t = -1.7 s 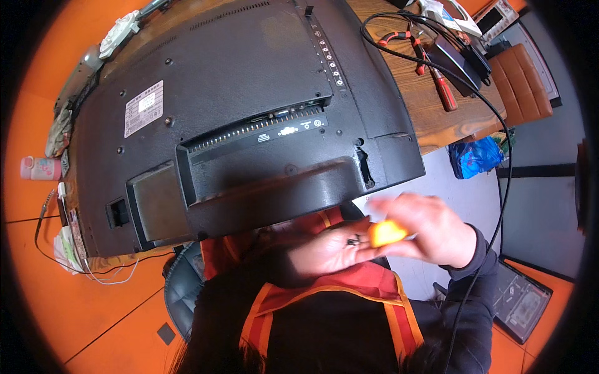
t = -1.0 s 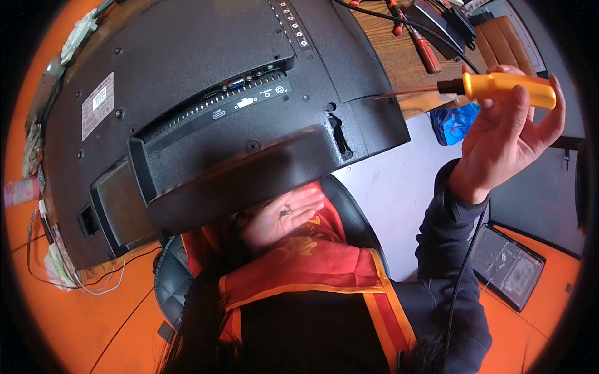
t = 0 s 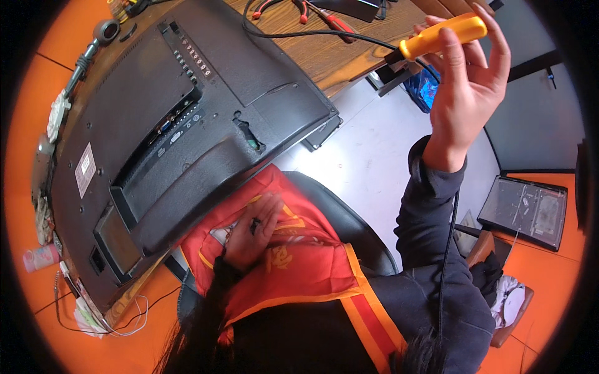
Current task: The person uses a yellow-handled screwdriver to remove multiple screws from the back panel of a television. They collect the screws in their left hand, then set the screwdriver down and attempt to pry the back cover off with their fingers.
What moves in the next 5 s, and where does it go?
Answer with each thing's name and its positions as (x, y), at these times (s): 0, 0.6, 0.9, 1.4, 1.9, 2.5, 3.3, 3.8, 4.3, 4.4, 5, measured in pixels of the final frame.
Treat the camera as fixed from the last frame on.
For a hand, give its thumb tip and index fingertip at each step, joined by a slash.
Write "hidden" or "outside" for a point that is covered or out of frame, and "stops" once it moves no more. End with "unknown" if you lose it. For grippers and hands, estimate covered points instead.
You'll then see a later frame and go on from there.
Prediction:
yellow-handled screwdriver: (429, 42) (366, 27) (266, 4) (243, 13) (198, 17) (222, 9) (223, 9) (228, 9) (228, 6) (232, 7) (228, 13)
left hand: (250, 210)/(268, 194) (268, 209)/(280, 193) (258, 201)/(280, 192) (245, 200)/(262, 194) (234, 206)/(250, 203) (235, 211)/(249, 212) (234, 213)/(245, 217) (234, 211)/(245, 218) (234, 210)/(243, 220) (235, 209)/(244, 221) (233, 211)/(240, 225)
right hand: (446, 28)/(483, 6) (396, 11)/outside outside outside (194, 2)/outside outside outside outside outside outside (218, 4)/outside

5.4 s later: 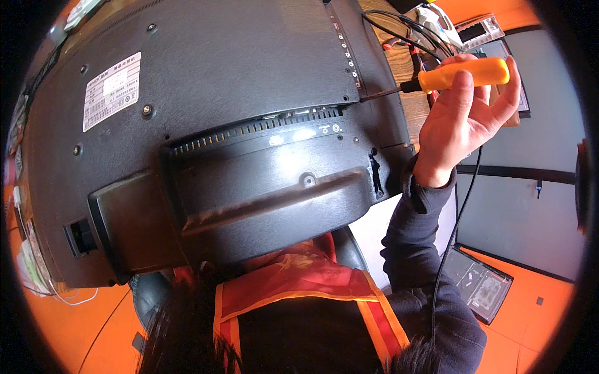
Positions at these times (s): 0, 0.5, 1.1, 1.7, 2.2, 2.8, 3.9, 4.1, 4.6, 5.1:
yellow-handled screwdriver: (446, 78) (442, 66) (446, 65) (397, 104) (391, 107) (373, 81) (371, 107) (405, 102) (301, 304) (249, 321)
left hand: (259, 212)/(265, 233) (292, 225)/(291, 251) (293, 230)/(292, 242) (294, 226)/(294, 243) (291, 225)/(293, 242) (290, 226)/(292, 240) (289, 225)/(291, 238) (290, 226)/(292, 240) (261, 269)/(281, 275) (211, 290)/(227, 286)
right hand: (468, 69)/(506, 58) (460, 61)/(494, 46) (468, 62)/(499, 44) (395, 112)/(379, 94) (384, 116)/(370, 97) (369, 100)/(367, 82) (382, 99)/(373, 85) (401, 105)/(395, 92) (306, 284)/(277, 283) (250, 309)/(215, 309)

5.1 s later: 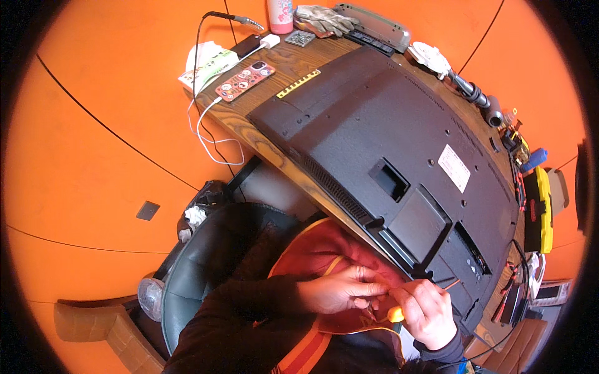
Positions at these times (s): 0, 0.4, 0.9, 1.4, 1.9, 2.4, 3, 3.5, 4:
yellow-handled screwdriver: (398, 313) (458, 311) hidden hidden hidden (481, 251) (484, 274) (504, 346) (489, 353)
left hand: (380, 283)/(387, 291) (306, 143)/(304, 164) (291, 48)/(284, 51) (279, 45)/(274, 54) (282, 52)/(276, 54) (278, 51)/(278, 52) (254, 63)/(257, 48) (261, 143)/(262, 114) (381, 254)/(402, 236)
right hand: (401, 309)/(397, 291) (454, 279)/(457, 275) (486, 232)/(484, 235) (486, 228)/(481, 233) (486, 218)/(477, 227) (480, 229)/(474, 233) (468, 260)/(486, 239) (513, 318)/(524, 320) (495, 333)/(498, 336)

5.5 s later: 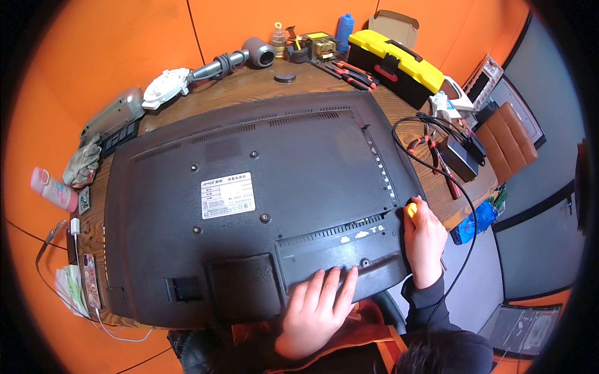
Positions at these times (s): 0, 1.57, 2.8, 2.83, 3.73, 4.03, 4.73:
yellow-handled screwdriver: (412, 210) (444, 188) (87, 152) (92, 151) (104, 204) (97, 204) (97, 204)
left hand: (349, 301)/(351, 271) (389, 288)/(387, 261) (90, 214)/(92, 206) (93, 209)/(96, 200) (86, 212)/(85, 204) (92, 209)/(92, 201) (131, 238)/(121, 209)
right hand: (408, 214)/(418, 197) (437, 187)/(442, 183) (120, 123)/(108, 111) (123, 128)/(112, 116) (113, 194)/(107, 197) (107, 161)/(102, 164) (143, 173)/(137, 148)

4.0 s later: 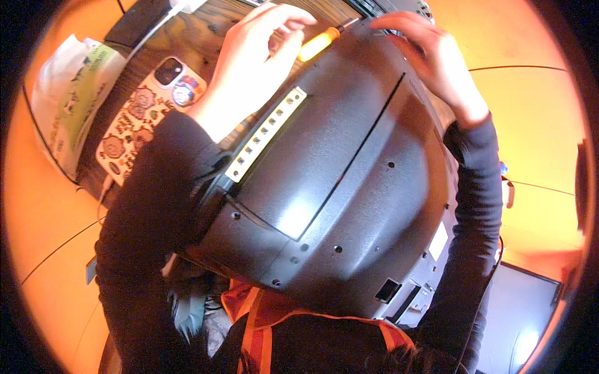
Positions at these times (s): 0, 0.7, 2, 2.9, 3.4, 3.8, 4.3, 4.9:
black television back cover: (374, 215) (374, 215) (375, 227) (384, 221) (384, 225) (383, 229) (385, 219) (359, 293)
left hand: (299, 33)/(311, 24) (324, 151)/(365, 121) (327, 153)/(366, 122) (334, 145)/(367, 118) (337, 162)/(363, 116) (339, 167)/(365, 108) (361, 100)/(369, 87) (370, 93)/(376, 82)
right hand: (396, 44)/(383, 30) (408, 123)/(418, 87) (417, 81)/(423, 86) (419, 63)/(418, 81) (422, 63)/(421, 81) (424, 63)/(419, 80) (435, 85)/(432, 79) (288, 259)/(278, 196)

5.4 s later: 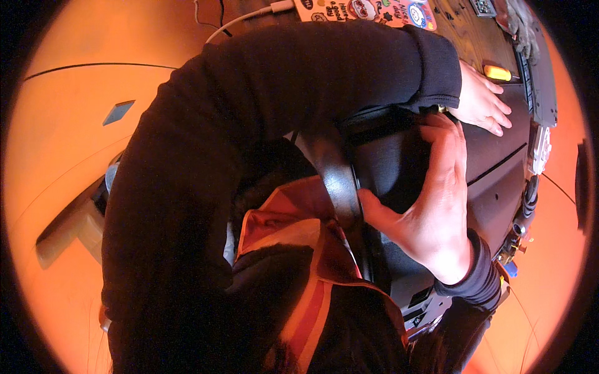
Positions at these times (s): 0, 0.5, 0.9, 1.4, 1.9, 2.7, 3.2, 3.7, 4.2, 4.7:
black television back cover: (468, 220) (429, 208) (432, 212) (437, 220) (429, 218) stops
left hand: (485, 131)/(499, 133) (489, 130)/(501, 133) (493, 135)/(503, 136) (488, 127)/(497, 121) (502, 109)/(508, 97) (377, 220)/(448, 201) (378, 196)/(448, 196) (379, 290)/(416, 298) (375, 309)/(405, 316) (374, 308)/(404, 310)
right hand: (385, 183)/(423, 122) (395, 193)/(428, 134) (391, 186)/(430, 130) (389, 193)/(441, 137) (420, 319)/(457, 299) (404, 320)/(424, 313) (390, 337)/(401, 338) (381, 338)/(390, 342) (374, 344)/(378, 359) (376, 330)/(383, 330)

